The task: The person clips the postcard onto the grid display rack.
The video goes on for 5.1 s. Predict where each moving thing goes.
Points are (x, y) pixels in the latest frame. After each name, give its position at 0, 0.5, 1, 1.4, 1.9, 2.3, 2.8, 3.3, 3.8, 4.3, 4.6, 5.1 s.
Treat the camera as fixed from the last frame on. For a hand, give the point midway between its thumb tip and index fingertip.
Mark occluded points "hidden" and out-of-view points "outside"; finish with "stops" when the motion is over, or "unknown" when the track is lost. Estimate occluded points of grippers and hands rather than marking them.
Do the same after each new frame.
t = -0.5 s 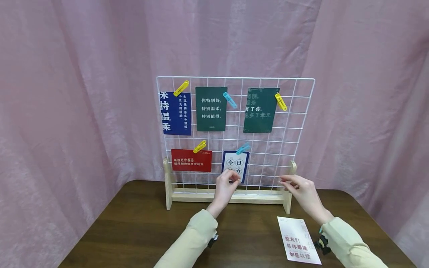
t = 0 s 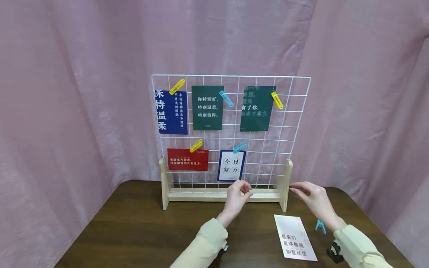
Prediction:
white postcard with red text: (295, 237) (295, 237) (295, 237) (295, 237) (296, 238) (296, 238) (296, 238) (295, 238) (296, 233) (283, 210) (277, 201) (270, 182)
blue clothespin: (320, 226) (320, 226) (320, 226) (320, 226) (321, 224) (320, 224) (320, 224) (318, 222) (320, 210) (318, 197) (319, 191) (310, 174)
left hand: (249, 190) (264, 203) (273, 209) (277, 211) (281, 217) (280, 217) (278, 221) (276, 223) (278, 216) (271, 196) (265, 188) (258, 172)
right hand: (290, 188) (302, 197) (306, 205) (310, 211) (315, 220) (315, 223) (316, 225) (319, 227) (322, 212) (320, 199) (319, 193) (312, 176)

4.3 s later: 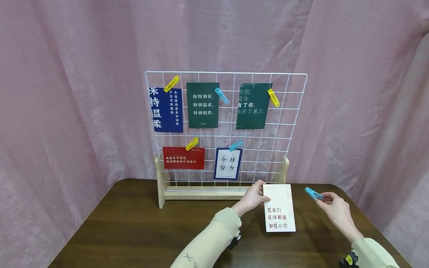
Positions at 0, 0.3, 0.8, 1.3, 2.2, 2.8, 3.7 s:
white postcard with red text: (279, 208) (273, 199) (266, 181) (261, 168) (268, 160) (269, 159) hidden
blue clothespin: (314, 194) (315, 188) (307, 172) (295, 157) (291, 144) (288, 137) hidden
left hand: (267, 194) (262, 185) (254, 170) (251, 157) (256, 151) (258, 149) unknown
right hand: (316, 197) (316, 191) (308, 174) (299, 158) (296, 142) (291, 134) unknown

